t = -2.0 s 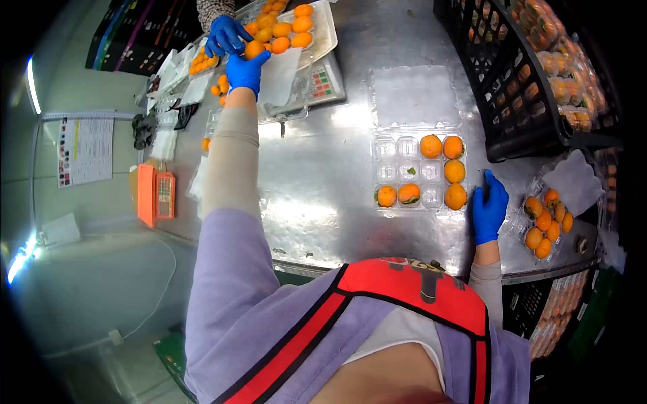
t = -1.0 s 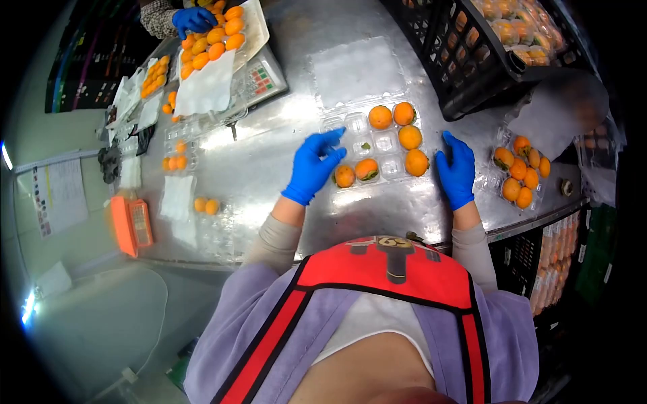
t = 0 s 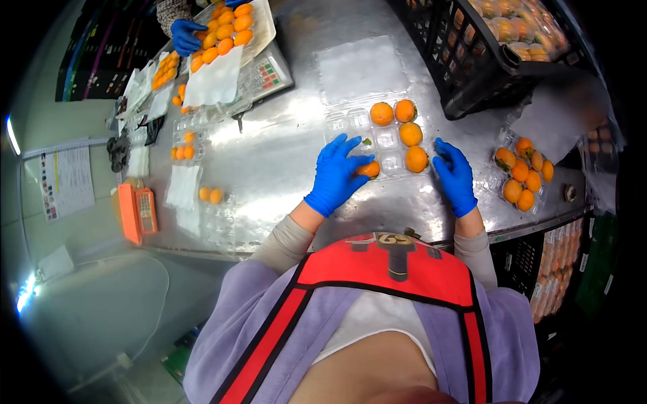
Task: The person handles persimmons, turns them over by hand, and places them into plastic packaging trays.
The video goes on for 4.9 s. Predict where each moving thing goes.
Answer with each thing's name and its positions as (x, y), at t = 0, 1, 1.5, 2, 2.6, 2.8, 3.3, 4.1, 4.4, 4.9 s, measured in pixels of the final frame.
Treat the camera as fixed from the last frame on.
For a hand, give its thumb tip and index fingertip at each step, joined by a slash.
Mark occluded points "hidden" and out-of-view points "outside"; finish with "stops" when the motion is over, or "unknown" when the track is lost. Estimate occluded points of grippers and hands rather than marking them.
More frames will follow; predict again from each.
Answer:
orange persimmon with green calyx: (369, 169) (396, 152) (416, 136) (383, 136) (387, 132) (387, 132) (387, 132) (391, 138) (408, 148) (401, 144)
orange persimmon with green calyx: (345, 170) (345, 170) (345, 170) (349, 162) (378, 160) (381, 158) hidden hidden hidden hidden
left hand: (366, 179)/(371, 156) (388, 171)/(384, 130) (337, 180)/(333, 151) (354, 180)/(347, 144) (378, 175)/(382, 138) (382, 175)/(384, 138) (359, 149)/(350, 114) (393, 152)/(390, 123) (407, 167)/(400, 132) (404, 151)/(401, 135)
right hand: (436, 161)/(440, 143) (396, 160)/(394, 133) (414, 144)/(422, 118) (389, 147)/(388, 129) (385, 148)/(383, 141) (389, 151)/(383, 143) unknown

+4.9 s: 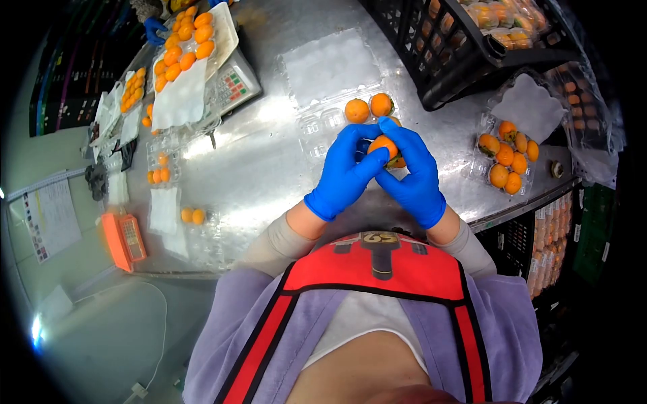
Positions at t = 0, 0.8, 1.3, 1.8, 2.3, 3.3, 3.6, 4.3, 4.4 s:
orange persimmon with green calyx: (382, 149) (389, 147) (389, 143) (584, 99) hidden hidden hidden hidden hidden
orange persimmon with green calyx: (381, 105) (381, 105) (381, 105) (381, 105) (381, 105) (401, 122) (407, 129) (559, 116) hidden
left hand: (385, 154)/(381, 136) (384, 150)/(386, 132) (382, 161)/(389, 120) (334, 142)/(332, 102) (339, 147)/(337, 119) (398, 139)/(399, 99) (404, 144)/(406, 106) (370, 118)/(377, 115) (336, 115)/(343, 112)
right hand: (377, 166)/(386, 124) (380, 164)/(392, 121) (404, 164)/(401, 115) (592, 114)/(582, 93) (522, 134)/(527, 113) (407, 150)/(427, 106) (404, 151)/(421, 116) (567, 131)/(556, 114) unknown

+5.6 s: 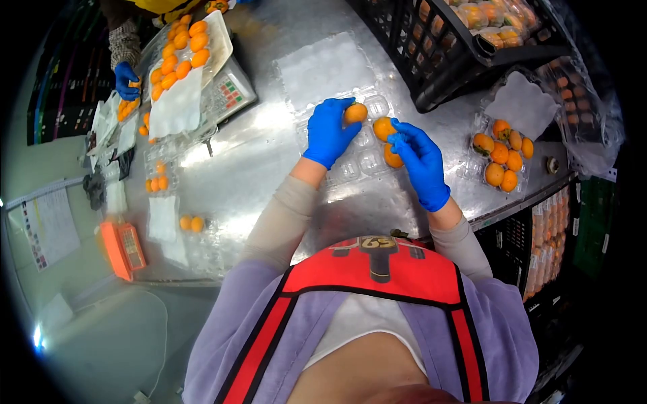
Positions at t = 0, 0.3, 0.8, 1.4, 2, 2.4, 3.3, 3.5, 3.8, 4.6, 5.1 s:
orange persimmon with green calyx: (355, 113) (376, 129) (385, 127) (376, 133) (382, 136) (375, 138) (378, 143) (372, 139) (374, 141) (376, 140) (384, 139)
left hand: (358, 125)/(353, 102) (373, 148)/(370, 108) (371, 139)/(387, 115) (375, 151)/(370, 109) (368, 149)/(362, 100) (381, 164)/(359, 98) (380, 173)/(362, 107) (377, 170)/(351, 99) (378, 172)/(353, 102) (380, 169)/(359, 107) (389, 168)/(371, 103)
right hand: (399, 144)/(396, 123) (383, 144)/(381, 111) (377, 149)/(406, 102) (379, 153)/(394, 99) (376, 160)/(401, 101) (386, 164)/(410, 102) (423, 119)/(438, 87) (404, 136)/(412, 94) (395, 145)/(397, 101) (409, 124)/(395, 101) (406, 121)/(366, 121)

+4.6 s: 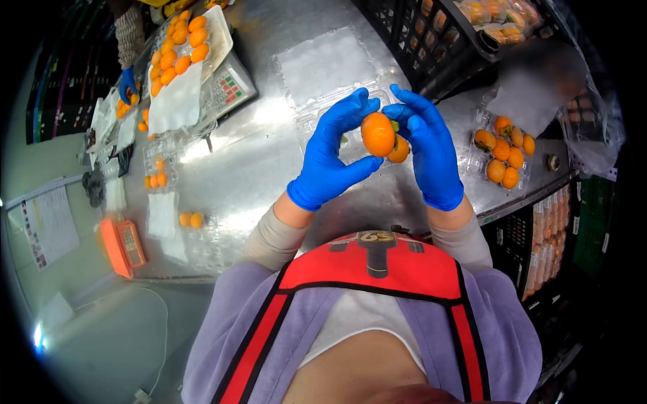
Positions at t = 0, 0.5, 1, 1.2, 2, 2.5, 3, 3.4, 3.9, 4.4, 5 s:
orange persimmon with green calyx: (378, 134) (386, 134) (383, 132) (380, 129) (387, 138) (306, 103) (219, 90) (172, 92) (154, 100) stops
left hand: (382, 165)/(361, 101) (391, 163)/(373, 98) (378, 148)/(376, 107) (374, 144)/(373, 109) (380, 154)/(379, 119) (315, 119)/(297, 83) (234, 97)/(207, 74) (176, 92)/(168, 89) (145, 102)/(153, 97) (152, 99)/(150, 96) (161, 103)/(144, 99)
right hand: (411, 119)/(397, 96) (408, 116)/(368, 116) (409, 119)/(378, 118) (406, 123)/(382, 117) (391, 154)/(397, 121) (401, 143)/(410, 111) (427, 132)/(427, 119) stops

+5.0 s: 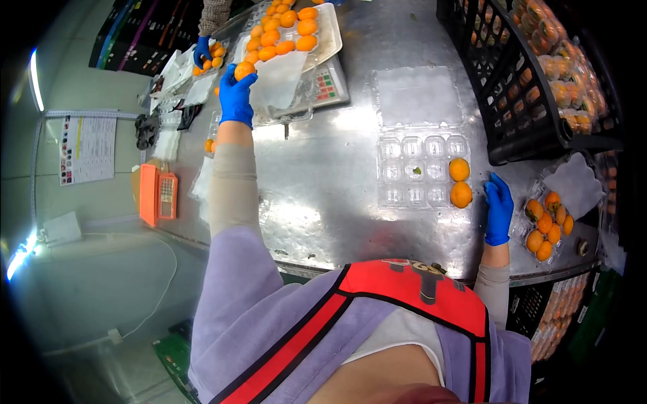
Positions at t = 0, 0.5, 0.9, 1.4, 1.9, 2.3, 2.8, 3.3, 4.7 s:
orange persimmon with green calyx: (245, 72) (240, 78) (245, 75) (251, 72) (263, 74) (266, 74) (267, 75) (303, 94) (368, 102)
left hand: (254, 76)/(236, 65) (248, 80)/(234, 72) (252, 79)/(236, 71) (263, 82)/(240, 61) (272, 86)/(253, 64) (277, 84)/(256, 65) (276, 82)/(258, 67) (310, 113)/(293, 78) (377, 119)/(355, 88)

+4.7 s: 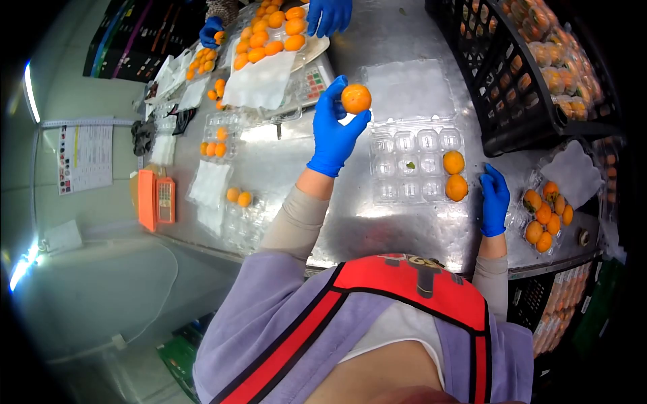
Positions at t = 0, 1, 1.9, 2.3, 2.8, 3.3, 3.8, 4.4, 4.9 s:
orange persimmon with green calyx: (356, 98) (341, 146) stops
left hand: (366, 114)/(342, 85) (352, 155)/(330, 133) (353, 154)/(329, 133) (352, 154)/(327, 133) (352, 155)/(328, 135) (353, 158)/(326, 134) (350, 163)/(324, 134) (352, 154)/(323, 131) (351, 158)/(324, 132)

